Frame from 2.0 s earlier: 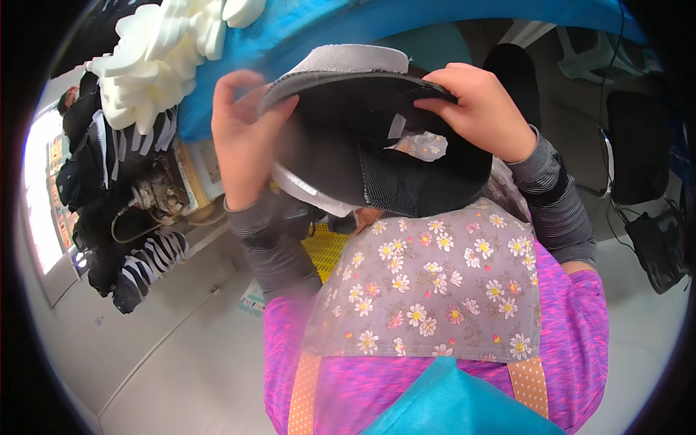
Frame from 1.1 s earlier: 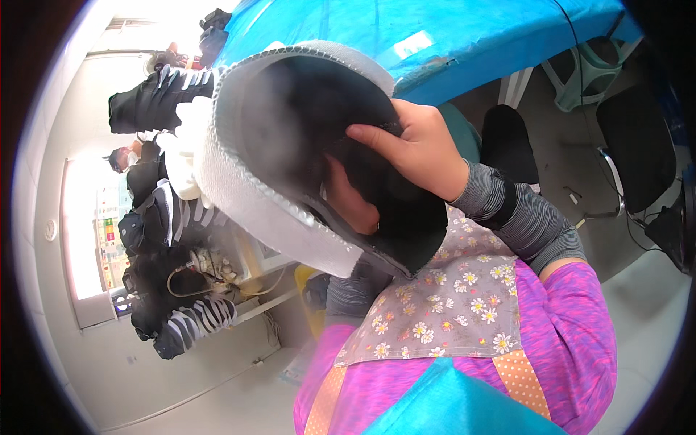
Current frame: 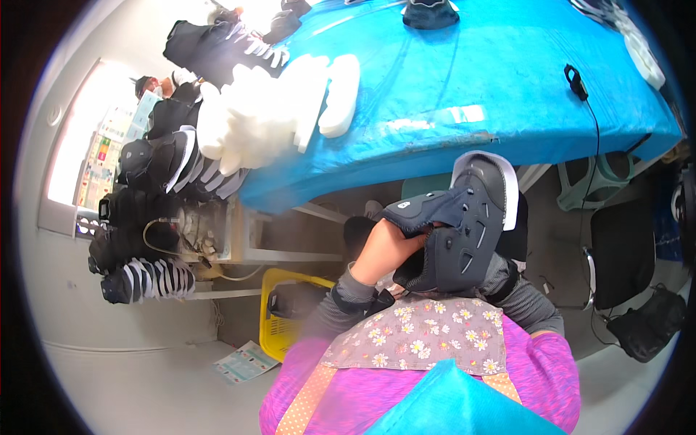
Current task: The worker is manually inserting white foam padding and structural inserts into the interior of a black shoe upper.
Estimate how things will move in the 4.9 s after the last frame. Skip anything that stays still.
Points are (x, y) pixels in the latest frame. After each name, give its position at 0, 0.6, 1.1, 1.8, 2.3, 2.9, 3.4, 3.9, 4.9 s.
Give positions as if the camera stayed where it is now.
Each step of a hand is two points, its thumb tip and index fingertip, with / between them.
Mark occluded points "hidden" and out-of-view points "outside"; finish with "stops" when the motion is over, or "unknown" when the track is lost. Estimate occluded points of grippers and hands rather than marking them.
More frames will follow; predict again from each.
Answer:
black shoe upper with white edging: (457, 228) (466, 242) (464, 228) (410, 199) (396, 187) (368, 175) (387, 185) (386, 204) (471, 230)
left hand: (421, 236)/(428, 211) (433, 252)/(438, 223) (417, 227)/(420, 208) (414, 218)/(413, 185) (377, 167)/(401, 164) (376, 173)/(396, 174) (408, 187)/(399, 169) (378, 182)/(388, 173) (453, 212)/(465, 189)
right hand: (432, 256)/(427, 233) (443, 230)/(440, 196) (450, 222)/(451, 192) (443, 172)/(435, 165) (420, 201)/(422, 186) (412, 214)/(421, 188) (420, 194)/(423, 175) (420, 212)/(420, 190) (444, 154)/(453, 146)

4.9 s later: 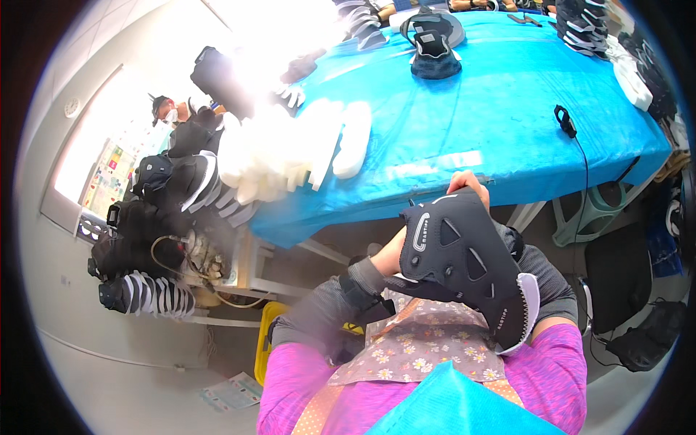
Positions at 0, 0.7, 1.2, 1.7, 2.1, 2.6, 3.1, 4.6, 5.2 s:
black shoe upper with white edging: (468, 261) (468, 268) (469, 277) (477, 275) (482, 277) (488, 277) (487, 272) (478, 266) (478, 256)
left hand: (451, 246)/(462, 225) (442, 250)/(450, 223) (440, 258)/(443, 243) (457, 258)/(467, 246) (452, 271)/(461, 259) (459, 289)/(470, 273) (462, 295)/(466, 276) (438, 284)/(449, 262) (440, 273)/(435, 275)
right hand: (444, 195)/(452, 188) (447, 212)/(448, 201) (447, 225)/(455, 217) (459, 215)/(465, 222) (463, 215)/(466, 221) (461, 231)/(463, 237) (466, 239)/(467, 243) (462, 259)/(458, 264) (464, 258)/(459, 263)

